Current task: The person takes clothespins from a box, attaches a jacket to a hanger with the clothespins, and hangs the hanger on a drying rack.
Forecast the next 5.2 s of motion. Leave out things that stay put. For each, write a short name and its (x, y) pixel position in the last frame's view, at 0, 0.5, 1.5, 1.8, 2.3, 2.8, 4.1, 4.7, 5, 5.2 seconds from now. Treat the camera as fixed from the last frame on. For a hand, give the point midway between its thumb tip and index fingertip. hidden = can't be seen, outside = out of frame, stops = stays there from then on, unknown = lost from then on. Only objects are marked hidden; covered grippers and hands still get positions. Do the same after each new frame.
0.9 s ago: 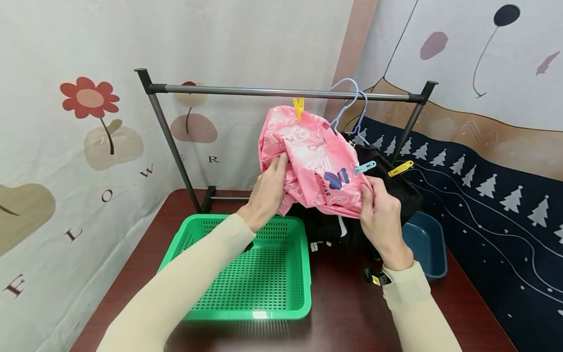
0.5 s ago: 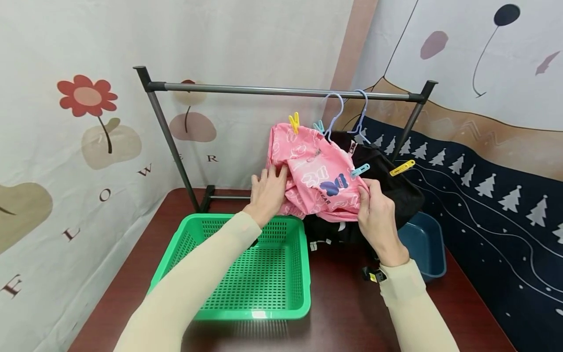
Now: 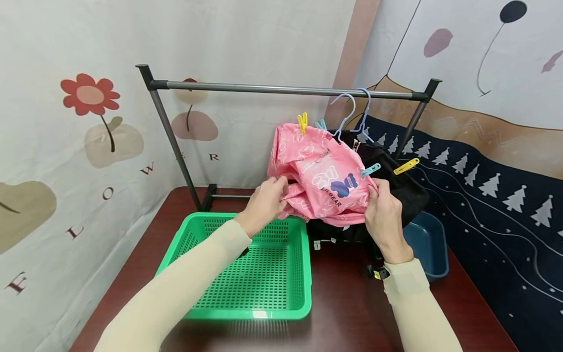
green plastic basket: (238, 265) (238, 265) (232, 271) (227, 270) stops
left hand: (280, 196) (302, 208) (316, 231) (305, 226) (300, 214) (301, 218) (310, 216) (283, 203) (278, 190) (264, 194)
right hand: (361, 184) (362, 184) (362, 186) (364, 185) (373, 185) (371, 183) stops

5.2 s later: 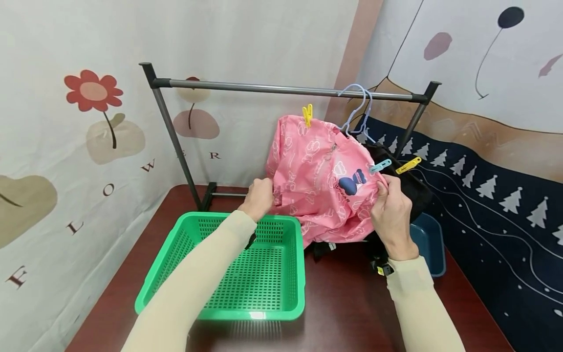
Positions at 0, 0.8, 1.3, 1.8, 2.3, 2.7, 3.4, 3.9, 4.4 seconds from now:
pink jacket pinned to a blue hanger: (322, 179) (318, 180) (317, 180) (317, 180) (315, 180) (313, 175) (303, 169) (300, 175) hidden
left hand: (265, 193) (209, 156) (162, 131) (172, 138) stops
right hand: (369, 180) (367, 180) (367, 180) (367, 179) (364, 179) (361, 169) (342, 153) (337, 157) unknown

